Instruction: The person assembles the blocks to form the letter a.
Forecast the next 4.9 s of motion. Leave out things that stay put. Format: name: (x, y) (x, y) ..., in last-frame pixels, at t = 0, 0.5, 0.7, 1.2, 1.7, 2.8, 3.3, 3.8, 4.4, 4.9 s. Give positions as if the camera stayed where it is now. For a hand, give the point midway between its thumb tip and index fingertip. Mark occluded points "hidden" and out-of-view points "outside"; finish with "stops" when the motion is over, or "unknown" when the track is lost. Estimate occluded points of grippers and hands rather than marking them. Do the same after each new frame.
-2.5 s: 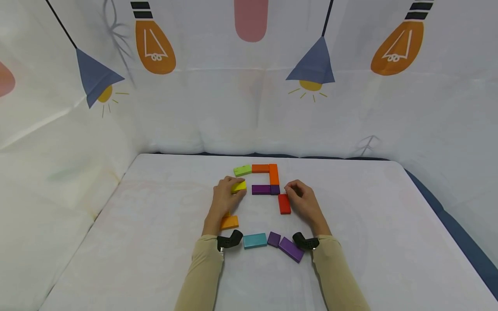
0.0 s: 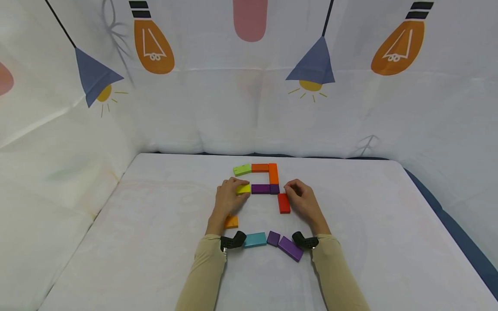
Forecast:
left hand: (249, 189) (249, 189) (249, 189) (250, 189) (250, 189) (220, 186) (221, 193) (220, 198) (225, 202) (225, 203)
right hand: (287, 189) (287, 189) (287, 189) (287, 189) (287, 189) (285, 189) (261, 201) (225, 232) stops

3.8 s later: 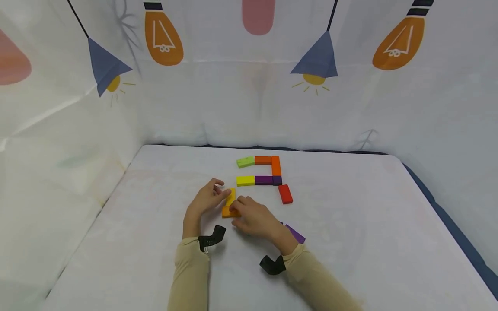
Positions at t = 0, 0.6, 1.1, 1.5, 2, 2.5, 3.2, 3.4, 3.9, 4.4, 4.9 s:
light orange rectangular block: (230, 212) (230, 212) (230, 212) (231, 213) (237, 211) (241, 208) stops
right hand: (231, 220) (231, 220) (233, 218) (234, 218) (238, 215) (243, 213) stops

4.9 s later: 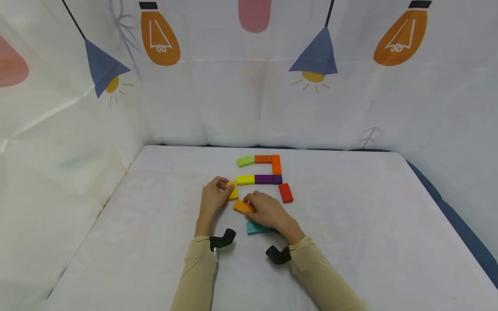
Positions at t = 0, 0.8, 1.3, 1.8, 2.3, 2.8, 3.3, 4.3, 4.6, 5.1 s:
left hand: (231, 185) (231, 185) (232, 186) (231, 187) (232, 187) (232, 187) (231, 186) (242, 201) (253, 202) (248, 211)
right hand: (244, 212) (243, 212) (244, 212) (244, 212) (243, 213) (242, 213) (243, 210) (257, 232) (257, 231) (259, 227)

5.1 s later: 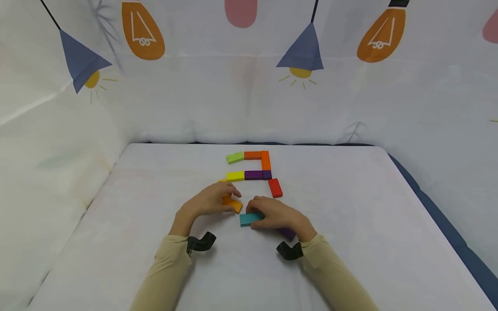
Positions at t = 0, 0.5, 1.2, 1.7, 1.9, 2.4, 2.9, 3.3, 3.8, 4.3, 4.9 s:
teal rectangular block: (251, 219) (253, 216) (255, 209) stops
left hand: (238, 207) (236, 210) (237, 209) (239, 208) (239, 208) (240, 208) (239, 208) (240, 207) (239, 208) (239, 208) (255, 209)
right hand: (250, 223) (252, 219) (254, 212) (255, 209) (254, 208) (254, 208) (254, 209) (256, 206) (272, 190) (275, 189) (277, 190)

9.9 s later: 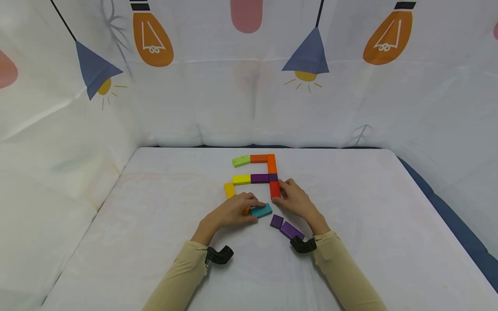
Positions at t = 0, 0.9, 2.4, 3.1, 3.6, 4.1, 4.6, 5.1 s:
small purple square block: (277, 222) (277, 222) (277, 222) (277, 222) (278, 217) (279, 212) stops
right hand: (277, 191) (277, 191) (282, 199) (278, 222) (278, 221) (279, 217) (281, 217) (283, 214)

